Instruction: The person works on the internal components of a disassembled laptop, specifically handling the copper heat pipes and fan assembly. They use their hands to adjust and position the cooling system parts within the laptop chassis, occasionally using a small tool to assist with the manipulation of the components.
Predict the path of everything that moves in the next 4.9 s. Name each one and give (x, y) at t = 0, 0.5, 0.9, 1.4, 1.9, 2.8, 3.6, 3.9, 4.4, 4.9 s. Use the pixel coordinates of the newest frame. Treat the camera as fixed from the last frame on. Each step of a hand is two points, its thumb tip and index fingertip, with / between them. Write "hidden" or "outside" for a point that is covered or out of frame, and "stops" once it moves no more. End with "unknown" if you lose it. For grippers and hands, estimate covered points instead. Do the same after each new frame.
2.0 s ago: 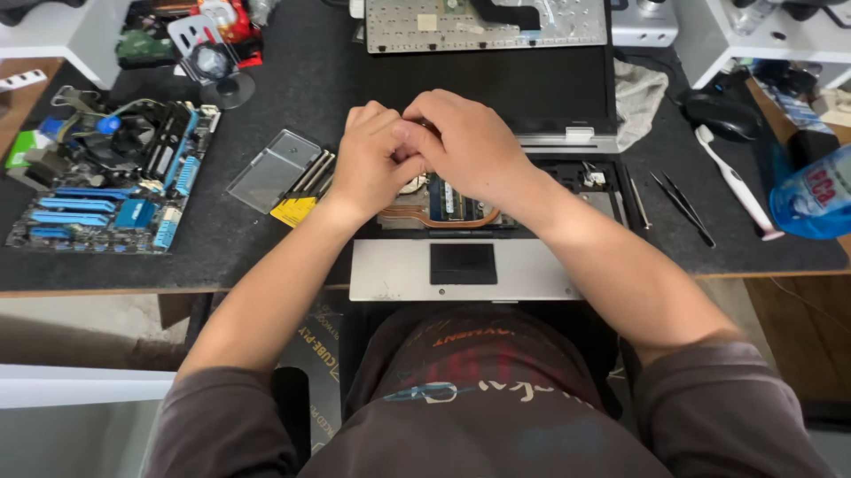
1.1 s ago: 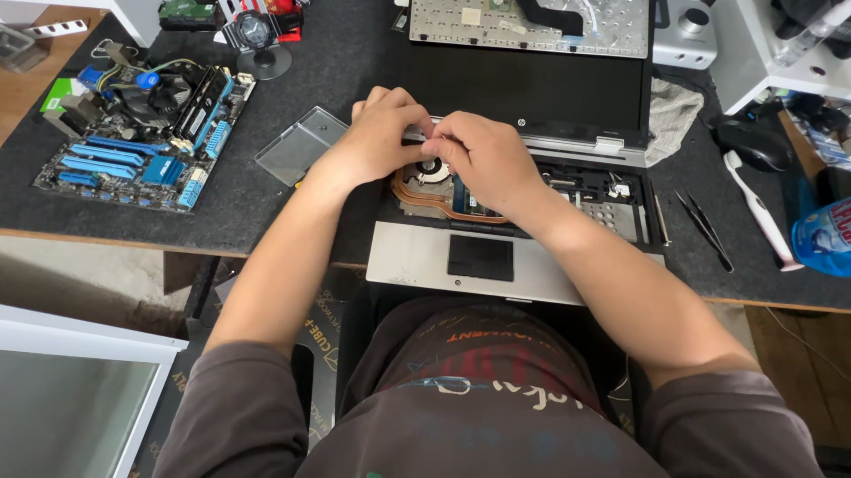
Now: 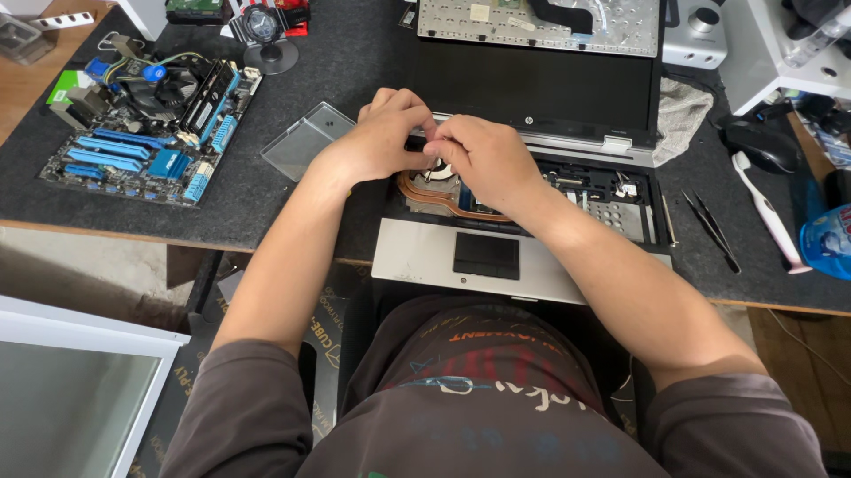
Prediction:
left hand: (430, 165)/(428, 146) (430, 167)/(429, 148) (422, 171)/(422, 161) (420, 186)/(413, 173) (415, 192)/(410, 176) (441, 173)/(444, 169) stops
right hand: (431, 140)/(437, 145) (427, 145)/(432, 147) (431, 144)/(422, 133) (424, 153)/(418, 135) (413, 172)/(415, 165) (469, 136)/(480, 143) (471, 136)/(487, 145) (471, 134)/(487, 146) (454, 132)/(473, 141) (461, 145)/(479, 144)

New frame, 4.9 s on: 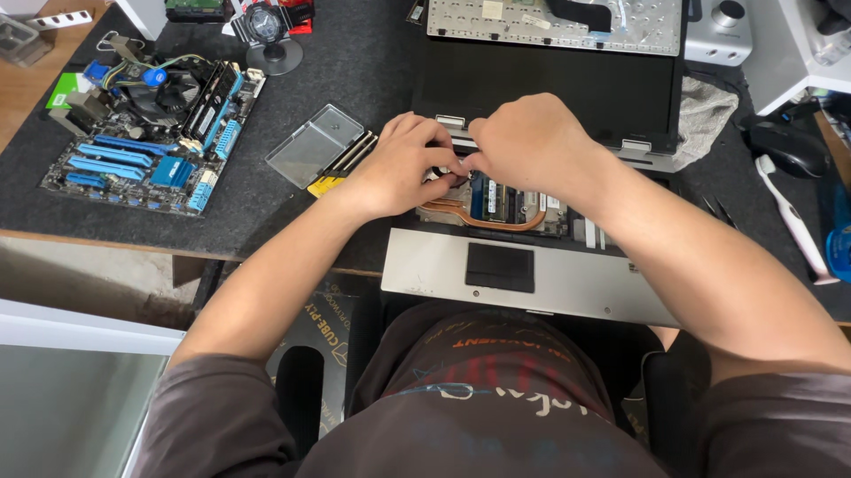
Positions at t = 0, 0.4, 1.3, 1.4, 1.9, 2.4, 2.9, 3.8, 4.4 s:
left hand: (451, 180)/(454, 176) (443, 168)/(443, 160) (447, 177)/(448, 170) (448, 177)/(448, 169) (446, 177)/(447, 170) (444, 174)/(446, 166) (442, 173)/(446, 166) (437, 160)/(441, 153) (430, 160)/(433, 148)
right hand: (474, 153)/(493, 151) (470, 162)/(477, 161) (471, 165)/(481, 162) (473, 168)/(479, 164) (463, 160)/(491, 155) (475, 158)/(497, 158) (476, 169)/(481, 161) (466, 164)/(484, 154) (448, 169)/(458, 177)

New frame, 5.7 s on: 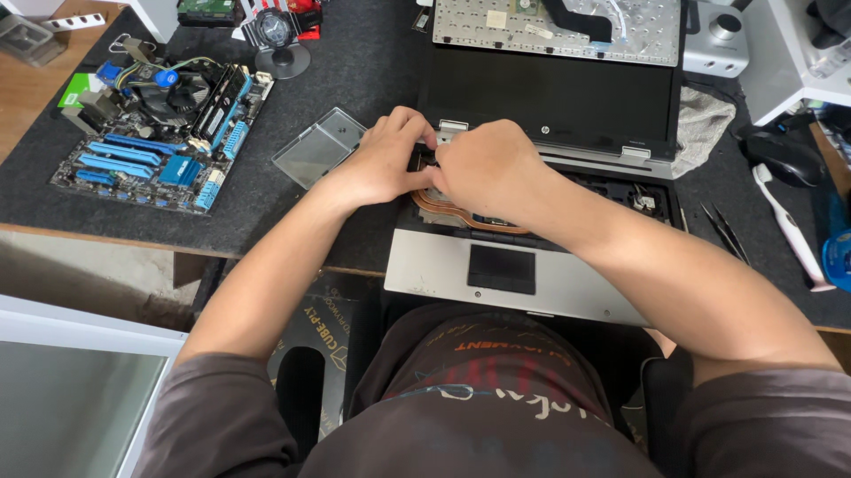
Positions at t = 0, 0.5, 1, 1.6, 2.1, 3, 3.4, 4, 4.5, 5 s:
black and silver laptop cooling fan: (431, 166) (431, 174) (433, 174) (433, 175) (434, 173) (434, 176) (450, 172) stops
left hand: (437, 181)/(432, 149) (424, 125)/(412, 124) (426, 128)/(415, 129) (427, 132)/(417, 131) (426, 133)/(416, 131) (427, 131)/(417, 130) (428, 134)/(421, 132) (450, 195)/(444, 182) stops
right hand: (439, 170)/(462, 177) (435, 174)/(454, 171) (431, 179)/(455, 169) (438, 183)/(452, 173) (420, 187)/(457, 169) (436, 184)/(448, 173) (441, 153)/(448, 159) (494, 177)/(500, 184) stops

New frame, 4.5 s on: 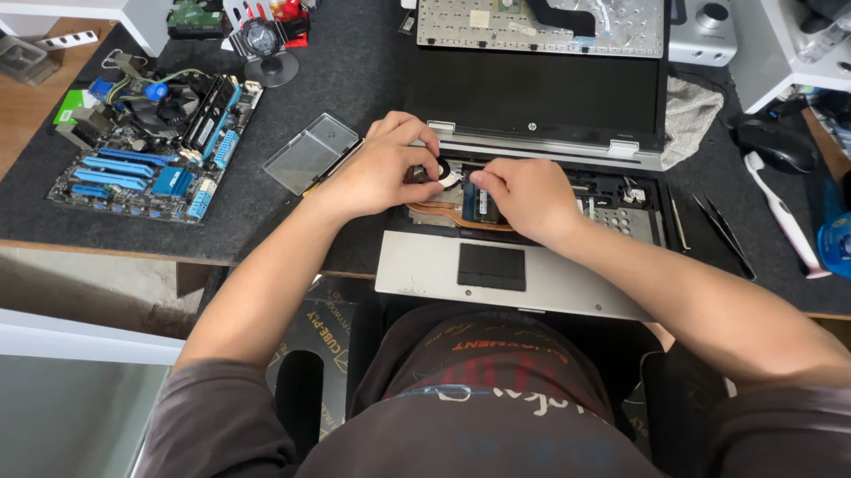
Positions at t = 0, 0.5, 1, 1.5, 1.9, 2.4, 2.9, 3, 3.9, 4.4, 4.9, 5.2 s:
left hand: (436, 192)/(431, 181) (440, 194)/(430, 179) (445, 187)/(428, 177) (433, 154)/(423, 156) (432, 151)/(420, 154) (430, 151)/(420, 153) (429, 154)/(420, 155) (428, 155)/(419, 155) (429, 153)/(420, 155) (428, 153)/(419, 154) (428, 154)/(420, 154) (434, 181)/(427, 158)
right hand: (476, 176)/(486, 187) (474, 177)/(483, 183) (482, 173)/(490, 188) (472, 170)/(485, 186) (459, 172)/(477, 182) (442, 179)/(466, 169) (445, 177)/(478, 172) (451, 174)/(481, 174) (447, 172)/(488, 176) (449, 175)/(484, 177) (450, 174)/(480, 173) (451, 181)/(461, 180)

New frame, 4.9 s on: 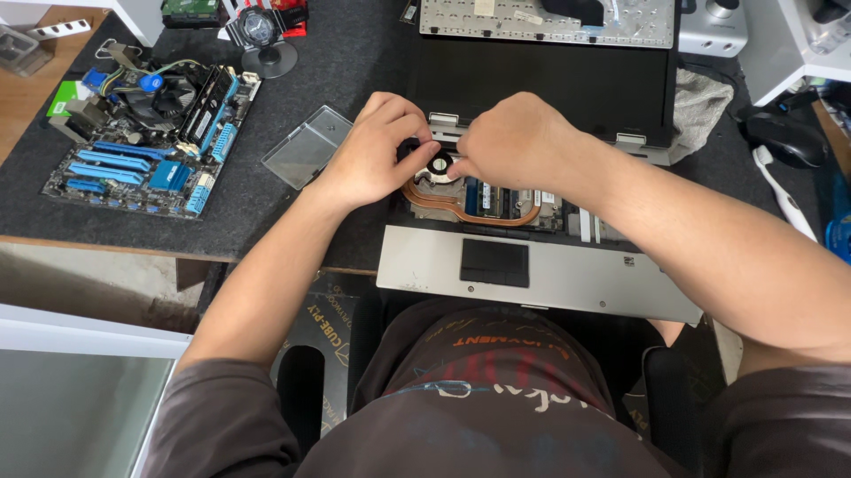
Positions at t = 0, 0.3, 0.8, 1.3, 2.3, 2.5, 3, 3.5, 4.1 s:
left hand: (433, 148)/(426, 147) (439, 175)/(432, 151) (439, 184)/(432, 151) (438, 177)/(432, 151) (437, 175)/(433, 151) (440, 169)/(433, 146) (429, 231)/(423, 197) (445, 264)/(430, 188) (444, 261)/(434, 188)
right hand: (456, 168)/(486, 167) (456, 175)/(466, 174) (456, 177)/(463, 175) (458, 165)/(474, 161) (452, 182)/(492, 201) (454, 183)/(497, 202) (453, 184)/(495, 208) (433, 197)/(483, 202) (450, 205)/(478, 206)

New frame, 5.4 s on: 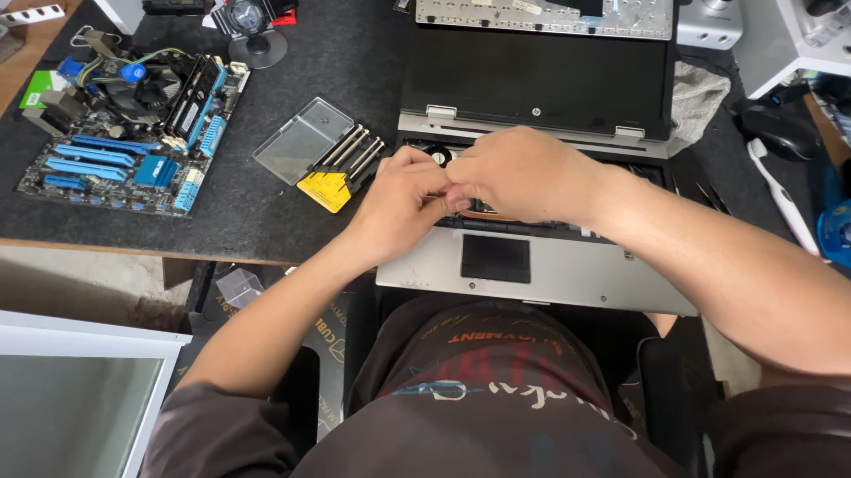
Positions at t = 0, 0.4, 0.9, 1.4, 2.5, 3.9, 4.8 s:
left hand: (467, 201)/(450, 208) (469, 214)/(446, 201) (466, 291)/(445, 211) (439, 253)/(426, 193) (433, 238)/(424, 193) (428, 393)/(450, 373) (385, 173)/(385, 181)
right hand: (452, 189)/(472, 196) (454, 193)/(465, 194) (456, 201)/(476, 196) (454, 201)/(474, 199) (454, 201)/(469, 200) (456, 192)/(450, 185) (425, 191)/(427, 180)

